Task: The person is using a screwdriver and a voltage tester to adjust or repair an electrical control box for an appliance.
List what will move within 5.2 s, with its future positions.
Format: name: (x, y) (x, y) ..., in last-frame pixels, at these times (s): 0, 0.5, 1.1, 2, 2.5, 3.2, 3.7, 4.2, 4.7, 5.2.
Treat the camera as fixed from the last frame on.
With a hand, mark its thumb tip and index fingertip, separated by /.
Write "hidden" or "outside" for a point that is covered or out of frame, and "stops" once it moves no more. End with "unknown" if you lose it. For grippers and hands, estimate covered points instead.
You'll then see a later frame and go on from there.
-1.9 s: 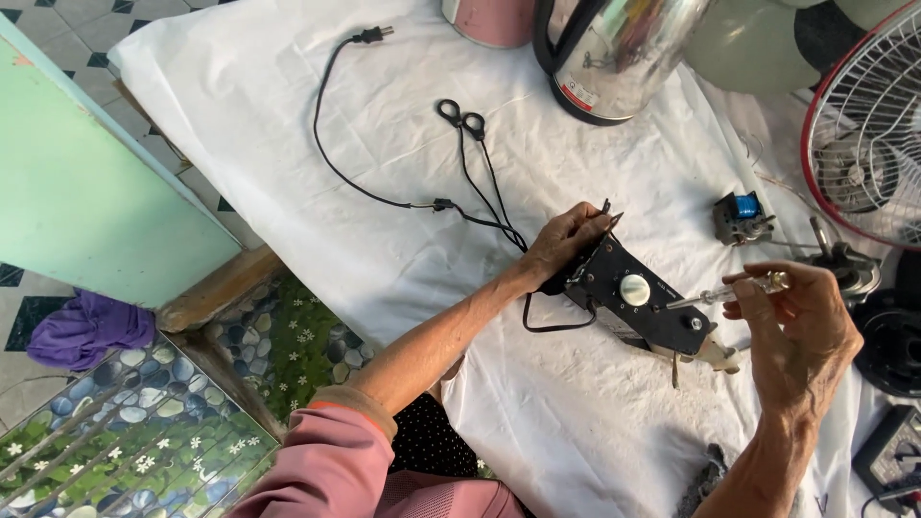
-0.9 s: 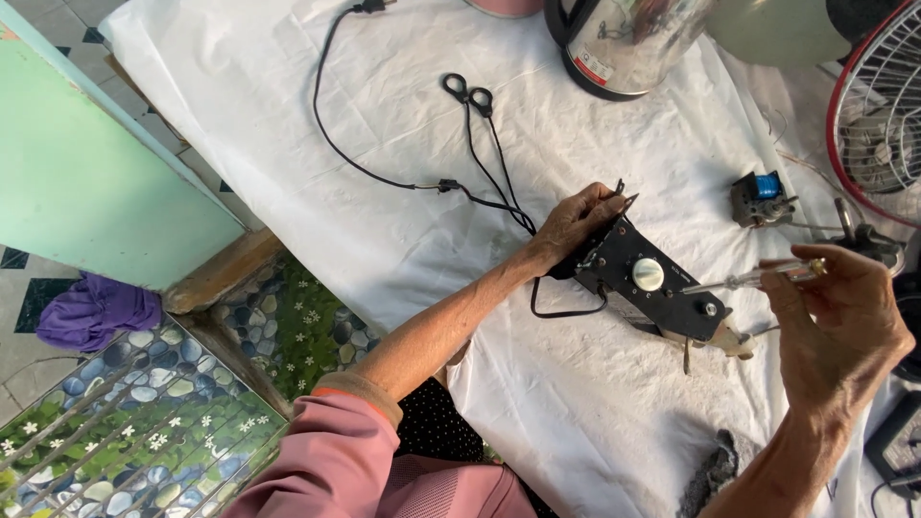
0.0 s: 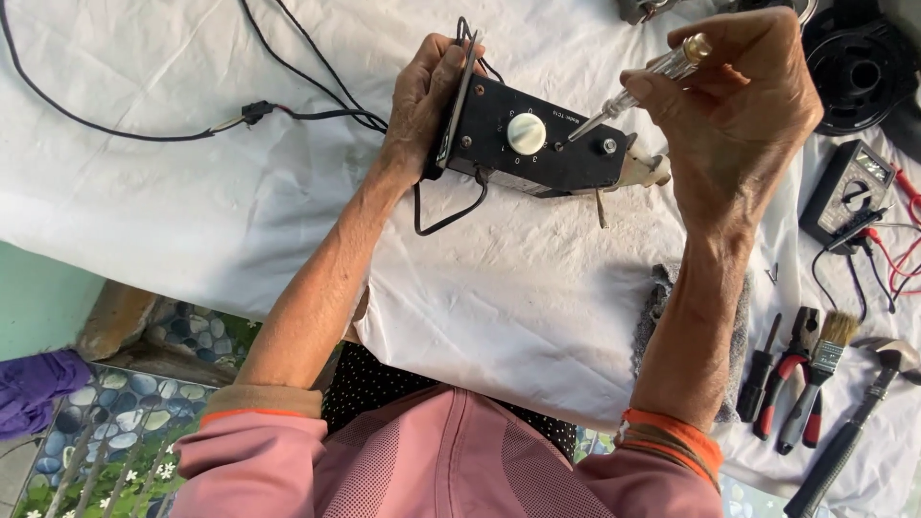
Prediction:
clear-handled voltage tester screwdriver: (642, 86) (634, 97) (645, 98) (629, 101) (643, 103) (628, 97) (623, 93) (631, 97) (637, 99) (629, 98)
right hand: (618, 78)/(692, 45) (631, 98)/(651, 43) (637, 86)/(685, 36) (629, 81)/(657, 64) (631, 87)/(668, 72) (626, 87)/(636, 76) (616, 83)/(643, 45) (614, 88)/(649, 43) (635, 97)/(671, 37) (626, 93)/(658, 48)

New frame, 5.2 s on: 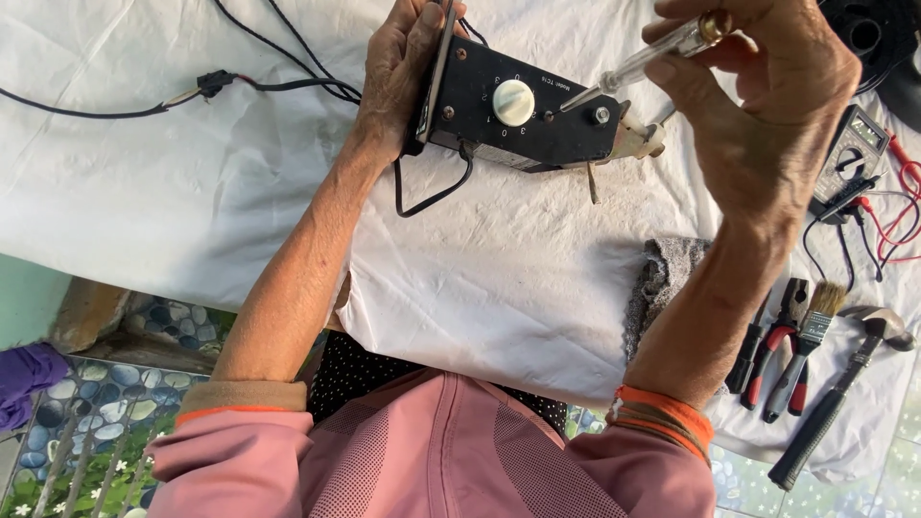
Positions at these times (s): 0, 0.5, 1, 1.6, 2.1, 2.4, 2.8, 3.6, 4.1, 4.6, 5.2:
clear-handled voltage tester screwdriver: (645, 65) (649, 68) (621, 81) (633, 75) (653, 62) (648, 63) (643, 57) (628, 56) (646, 51) (640, 55) (648, 60)
left hand: (438, 25)/(457, 31) (439, 28)/(463, 28) (428, 21)/(456, 24) (436, 23)/(454, 32) (455, 6)/(475, 13) (454, 3)/(474, 13) outside/(469, 20) (438, 12)/(462, 11) (436, 12)/(460, 13) stops
right hand: (639, 58)/(682, 5) (653, 46)/(696, 3) (629, 77)/(656, 43) (630, 55)/(655, 42) (639, 44)/outside (647, 59)/outside (650, 40)/outside (603, 50)/(686, 6) (652, 38)/outside (652, 48)/outside (672, 43)/outside

